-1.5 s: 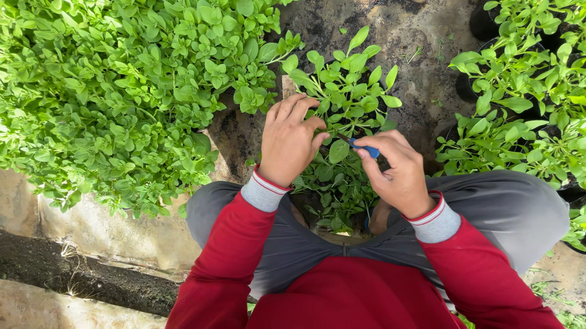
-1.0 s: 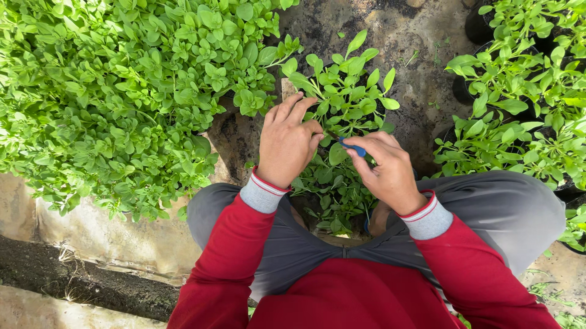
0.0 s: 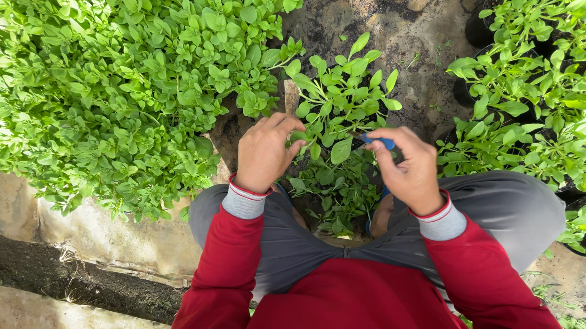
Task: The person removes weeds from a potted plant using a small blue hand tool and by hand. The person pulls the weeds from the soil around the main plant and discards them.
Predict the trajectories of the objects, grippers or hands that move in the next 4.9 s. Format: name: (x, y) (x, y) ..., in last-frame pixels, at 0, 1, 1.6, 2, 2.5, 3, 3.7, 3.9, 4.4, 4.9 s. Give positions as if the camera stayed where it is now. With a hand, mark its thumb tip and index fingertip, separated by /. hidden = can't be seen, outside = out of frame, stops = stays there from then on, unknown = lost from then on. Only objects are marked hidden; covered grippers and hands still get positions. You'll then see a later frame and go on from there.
small blue-handled knife: (374, 141) (344, 147) (340, 135) (338, 134) (334, 133) (371, 129) (400, 121) (388, 142) (372, 146) (405, 149)
left hand: (303, 145)/(300, 130) (310, 169)/(305, 150) (312, 133)/(296, 132) (310, 133)/(300, 133) (309, 134)/(300, 133) (312, 149)/(301, 143) (342, 139)/(333, 130) (351, 171)/(339, 150) (342, 167)/(346, 159) (355, 196)/(354, 177)
right hand: (375, 142)/(372, 134) (350, 154)/(343, 146) (342, 140)/(336, 131) (338, 137)/(332, 128) (334, 137)/(329, 127) (374, 131)/(370, 123) (405, 125)/(406, 114) (390, 145)/(384, 134) (386, 158)/(372, 146) (408, 150)/(403, 144)

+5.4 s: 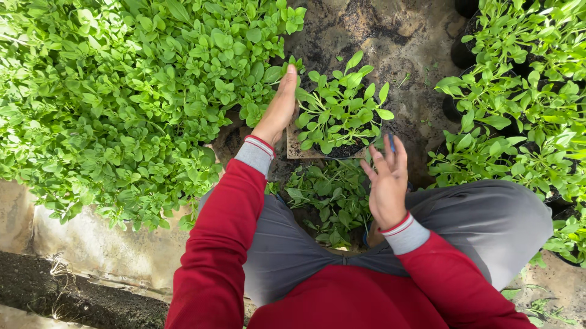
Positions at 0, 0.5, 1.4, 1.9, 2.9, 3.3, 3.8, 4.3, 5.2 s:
small blue-handled knife: (392, 143) hidden hidden (430, 36) (400, 50) (392, 67) (388, 93) (406, 99) (447, 98)
short leafy plant in black pot: (342, 114) (342, 114) (415, 30) outside outside stops
low wooden sitting stool: (337, 250) (337, 250) (337, 250) (337, 250) (337, 250) (337, 250) (337, 250) (337, 250) (345, 284)
left hand: (291, 66)/(290, 67) (292, 73)/(297, 74) (319, 89)/(305, 56) (334, 142)/(316, 101) (336, 101)/(320, 58) (235, 182)/(208, 164) (214, 262)/(192, 254) (245, 250)/(244, 249) (242, 233)/(242, 232)
right hand: (383, 155)/(396, 138) (378, 147)/(374, 139) (451, 52)/(442, 59) outside/(434, 1) (388, 38)/(380, 38) (377, 67)/(366, 68) (372, 93)/(361, 96) (389, 99)/(378, 100) (427, 88)/(412, 85)

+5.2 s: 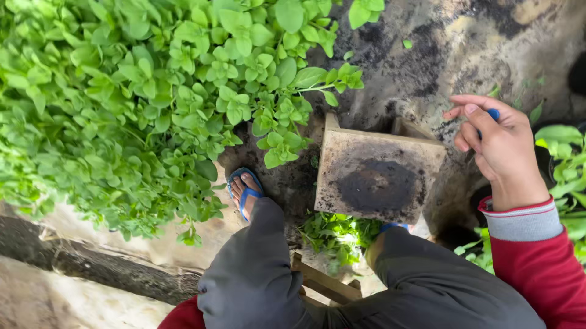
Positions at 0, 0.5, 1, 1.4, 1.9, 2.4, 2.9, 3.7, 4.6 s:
small blue-handled knife: (488, 121) (486, 110) (503, 102) (457, 119) (392, 127) (400, 126) (395, 143) (397, 146) (509, 184)
tall leafy plant in black pot: (275, 114) (275, 114) (275, 114) (275, 114) (275, 114) (275, 114) (307, 98) (298, 89) (381, 134)
low wooden sitting stool: (325, 283) (325, 276) (333, 252) (313, 253) (294, 252) hidden hidden (291, 247) (291, 247)
left hand: (235, 207)/(236, 206) (230, 198)/(232, 197) (226, 190)/(229, 189) (222, 182)/(225, 182) (221, 174)/(225, 173) (246, 106)/(257, 100) (299, 122)/(297, 121) (281, 105)/(287, 111) (350, 108)/(352, 110)
right hand: (469, 104)/(454, 98) (470, 91)/(454, 85) (482, 87)/(467, 87) (439, 111)/(427, 106) (385, 110)/(367, 112) (399, 105)/(383, 100) (404, 122)/(385, 117) (404, 124)/(386, 118) (552, 195)/(523, 184)

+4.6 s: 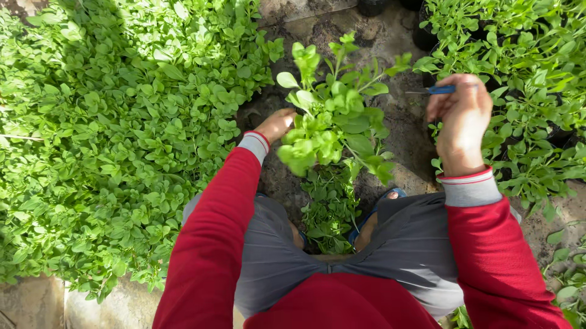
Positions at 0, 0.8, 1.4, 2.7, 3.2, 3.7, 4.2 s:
small blue-handled knife: (435, 90) (351, 119) (332, 133) (339, 126) (343, 122) (344, 116) (330, 127)
tall leafy plant in black pot: (337, 121) (321, 97) stops
left hand: (299, 116)/(303, 116) (323, 148)/(321, 127) (302, 138)/(297, 129) (284, 114)/(276, 105) (283, 115)/(277, 109) (317, 138)/(312, 127) (299, 136)/(288, 122)
right hand: (467, 78)/(445, 85) (352, 120)/(347, 113) (334, 136)/(328, 126) (338, 129)/(333, 118) (342, 124)/(339, 116) (343, 117)/(340, 109) (330, 130)/(327, 121)

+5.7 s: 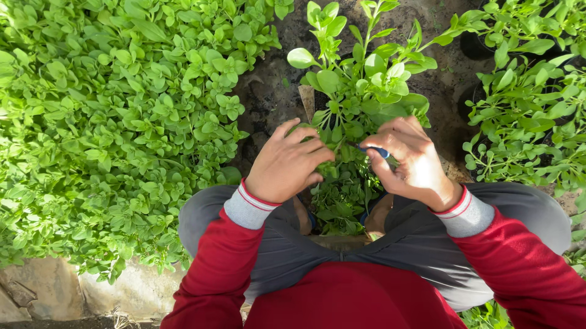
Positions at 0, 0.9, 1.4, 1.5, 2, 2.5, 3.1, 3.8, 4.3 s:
small blue-handled knife: (374, 151) (359, 145) (354, 145) (354, 147) (382, 132) (394, 141) (396, 149) (405, 142) (400, 147)
left hand: (321, 181)/(331, 158) (321, 182)/(311, 157) (305, 176)/(305, 157) (306, 174)/(305, 156) (340, 181)/(321, 168) (346, 174)/(348, 152) (342, 166)/(334, 158) (392, 198)/(385, 156) (390, 194)/(384, 161)
right hand: (369, 152)/(366, 146) (356, 148)/(349, 137) (349, 148)/(338, 135) (350, 149)/(338, 136) (380, 132)/(377, 125) (393, 142)/(388, 137) (394, 148)/(388, 145) (402, 148)/(394, 138) (401, 150)/(387, 141)

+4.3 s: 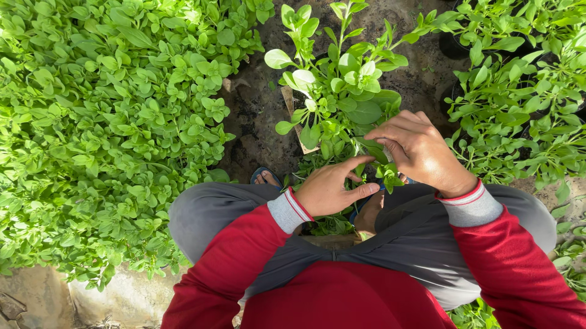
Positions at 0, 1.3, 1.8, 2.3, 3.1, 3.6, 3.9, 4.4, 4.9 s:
small blue-handled knife: (385, 143) (382, 131) (376, 126) (385, 124) (385, 130) (382, 130) (381, 129) (387, 130) (390, 132)
left hand: (376, 191)/(371, 158) (345, 135)/(341, 132) (346, 135)/(341, 131) (345, 159)/(327, 155) (349, 130)/(344, 123) (344, 130)/(340, 127) (347, 129)/(341, 124) (333, 150)/(327, 138) (341, 143)/(343, 121)
right hand: (386, 147)/(371, 138) (380, 139)/(375, 124) (376, 132)/(371, 120) (386, 129)/(381, 118) (383, 134)/(378, 122) (379, 135)/(373, 123) (377, 134)/(371, 124) (386, 136)/(379, 124) (387, 137)/(382, 125)

